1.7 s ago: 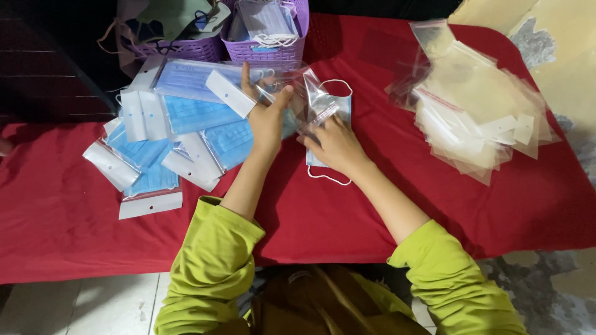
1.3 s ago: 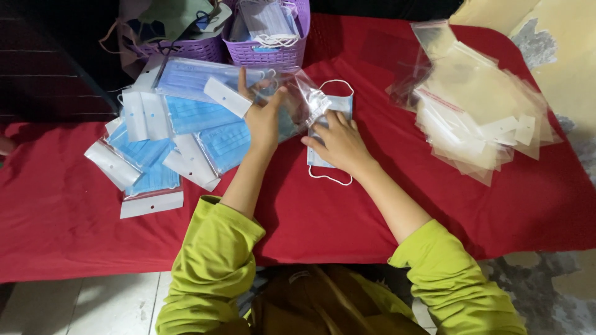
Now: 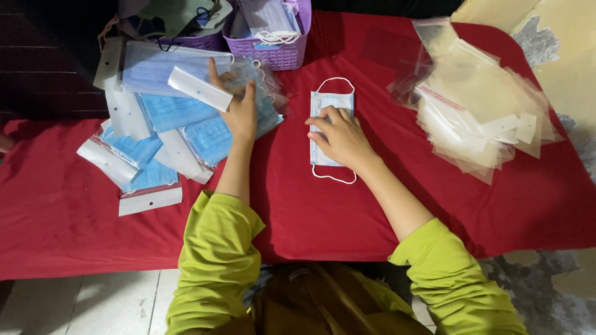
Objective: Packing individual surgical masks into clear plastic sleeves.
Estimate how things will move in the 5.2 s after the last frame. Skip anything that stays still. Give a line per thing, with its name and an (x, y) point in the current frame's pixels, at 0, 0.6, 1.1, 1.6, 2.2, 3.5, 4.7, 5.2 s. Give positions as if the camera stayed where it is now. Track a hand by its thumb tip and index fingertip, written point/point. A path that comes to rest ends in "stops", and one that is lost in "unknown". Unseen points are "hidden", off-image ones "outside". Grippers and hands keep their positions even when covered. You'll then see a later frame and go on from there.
blue surgical mask: (332, 128) (331, 121) (314, 138) (314, 137) (319, 129) (324, 142) (319, 149) (317, 140)
clear plastic sleeve with white header: (237, 86) (238, 85) (249, 79) (250, 83) (247, 82) (270, 82) (281, 82) (265, 84)
packaged lavender mask: (168, 70) (168, 70) (186, 119) (189, 137) stops
left hand: (250, 81)/(210, 61) (250, 75)/(205, 58) (268, 84)/(231, 52) (268, 83)/(227, 55) (262, 74)/(215, 57) (293, 83)/(245, 50) (317, 91)/(274, 60) (292, 88)/(235, 48)
right hand: (311, 136)/(309, 123) (328, 129)/(327, 110) (333, 107)/(329, 99) (326, 122)/(329, 92) (340, 99)/(341, 83) (333, 100)/(345, 72) (320, 107)/(344, 71) (319, 125)/(341, 82)

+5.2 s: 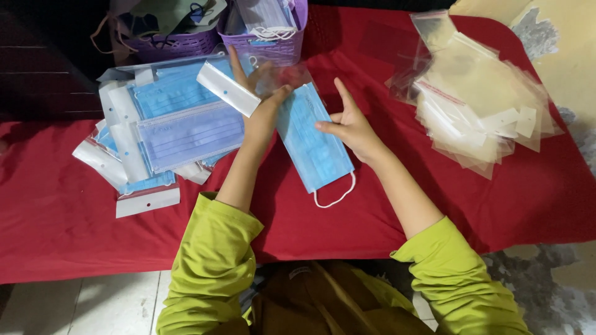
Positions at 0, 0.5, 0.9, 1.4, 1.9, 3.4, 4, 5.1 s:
blue surgical mask: (315, 138) (317, 134) (303, 115) (305, 104) (297, 91) (281, 72) (277, 67) (296, 73)
clear plastic sleeve with white header: (261, 82) (274, 82) (256, 84) (284, 83) (283, 74) (273, 66) (270, 60) (290, 67)
left hand: (289, 86)/(229, 46) (300, 98)/(263, 59) (282, 84)/(232, 57) (305, 92)/(263, 53) (296, 85)/(262, 68) (300, 88)/(265, 56) (298, 86)/(264, 54) (318, 99)/(292, 62)
right hand: (317, 123)/(339, 79) (319, 115)/(343, 78) (321, 123)/(337, 80) (325, 113)/(349, 77) (323, 110)/(334, 91) (329, 105)/(332, 103) (326, 107)/(327, 102) (329, 109)/(325, 96)

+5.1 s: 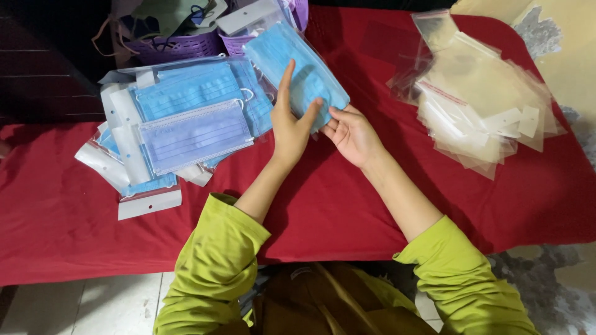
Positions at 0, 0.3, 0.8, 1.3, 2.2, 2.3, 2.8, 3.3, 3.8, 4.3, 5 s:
blue surgical mask: (296, 74) (303, 77) (295, 77) (219, 79) (220, 125) stops
clear plastic sleeve with white header: (291, 68) (297, 72) (289, 71) (211, 80) (212, 128) stops
pale lavender surgical mask: (265, 12) (265, 12) (265, 12) (265, 12) (265, 12) (265, 12) (268, 7) outside (335, 95) (328, 106) (325, 115)
clear plastic sleeve with white header: hidden hidden hidden hidden hidden hidden hidden hidden (460, 118) (460, 118) (445, 112)
left hand: (319, 100)/(292, 63) (331, 104)/(307, 65) (324, 101)/(300, 68) (260, 95)/(227, 62) (317, 87)/(304, 53) (301, 56)/(300, 26) (277, 25)/(256, 36) outside (360, 138)/(359, 148) (318, 120)/(299, 89) (318, 126)/(316, 104)
right hand: (330, 110)/(326, 97) (339, 107)/(340, 105) (332, 107)/(333, 102) (325, 112)/(328, 103) (342, 103)/(345, 97) (342, 102)/(344, 99) (342, 103)/(343, 101) (345, 98)/(345, 97) (342, 99)/(335, 103) (361, 87)/(365, 79) (419, 99)/(429, 85)

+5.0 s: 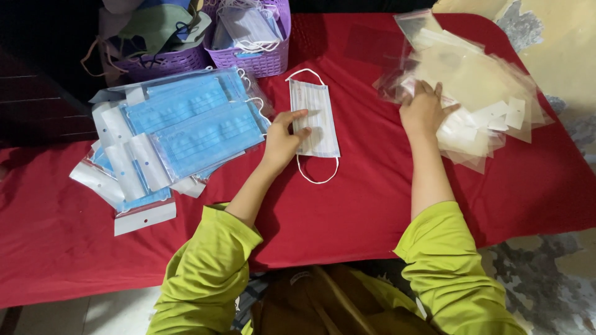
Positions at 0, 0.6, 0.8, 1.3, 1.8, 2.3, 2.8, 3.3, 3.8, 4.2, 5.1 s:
pale lavender surgical mask: (314, 119) (314, 119) (314, 119) (314, 119) (314, 119) (314, 119) (314, 119) (314, 119) (314, 119) (308, 116) (323, 145)
clear plastic sleeve with white header: (433, 110) (346, 74) (303, 95) (292, 112) (292, 111) (296, 110) (302, 103) (279, 97) (259, 76) (240, 83) (228, 86)
left hand: (308, 131)/(305, 110) (320, 124)/(322, 114) (312, 118)/(314, 94) (326, 136)/(315, 92) (306, 109)/(307, 105) (307, 107)/(302, 107) (311, 112)/(302, 93) (275, 99)/(282, 91) (265, 96)/(253, 86) (265, 97)/(252, 86) (259, 92)/(241, 80)
right hand: (408, 98)/(416, 84) (348, 91)/(355, 69) (334, 107)/(335, 82) (318, 114)/(319, 110) (316, 114)/(320, 111) (321, 105)/(319, 95) (314, 114)/(313, 120) (317, 108)/(310, 117) (352, 131)/(335, 120) (330, 132)/(319, 126) (336, 119)/(330, 97)

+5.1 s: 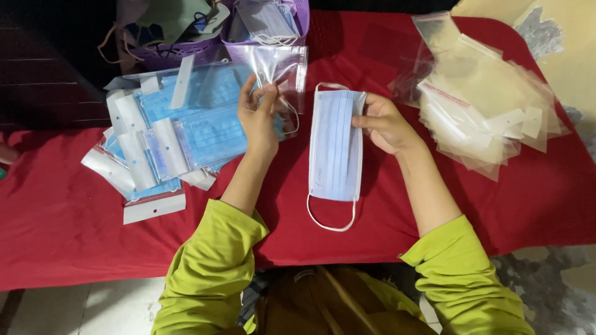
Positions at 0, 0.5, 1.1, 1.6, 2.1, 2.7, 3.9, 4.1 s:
pale lavender surgical mask: (336, 145) (339, 126) (333, 128) (332, 131) (327, 139) (324, 147) (317, 127) (317, 126)
clear plastic sleeve with white header: (244, 81) (266, 88) (263, 85) (263, 87) (279, 86) (289, 91) (285, 90) (283, 89)
left hand: (273, 88)/(255, 75) (284, 87)/(265, 67) (287, 89)/(270, 67) (282, 86)/(268, 70) (292, 90)/(282, 73) (303, 96)/(303, 77) (292, 92)/(282, 71) (297, 92)/(288, 73)
right hand: (349, 119)/(344, 97) (357, 91)/(353, 78) (337, 108)/(341, 87) (335, 110)/(338, 87) (328, 116)/(327, 103) (328, 106)/(320, 113) (320, 131)/(320, 131) (320, 130)/(320, 131)

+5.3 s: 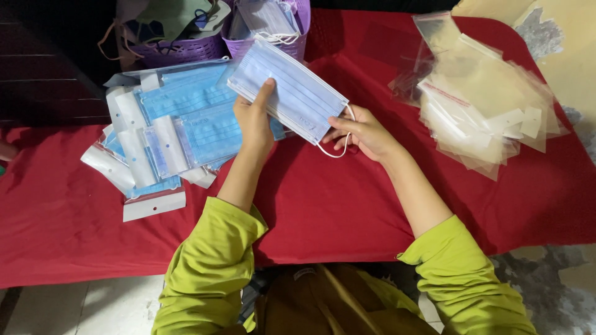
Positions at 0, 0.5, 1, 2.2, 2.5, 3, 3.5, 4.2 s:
pale lavender surgical mask: (289, 91) (272, 82) (281, 85) (292, 84) (294, 86) (293, 81) stops
clear plastic sleeve with white header: (272, 80) (266, 79) (274, 82) (285, 79) (288, 82) (287, 77) (287, 78) (284, 72)
left hand: (274, 76)/(266, 79) (254, 73)/(245, 74) (264, 73)/(252, 73) (304, 96)/(297, 101) (314, 99)/(308, 95) (313, 98)/(304, 84) (307, 97)/(300, 82) (309, 94)/(306, 84)
right hand: (327, 118)/(327, 116) (337, 108)/(334, 105) (329, 117)/(327, 108) (328, 106)/(327, 98) (333, 101)/(328, 94) (332, 101)/(322, 98) (333, 101)/(322, 98) (336, 99)/(323, 96)

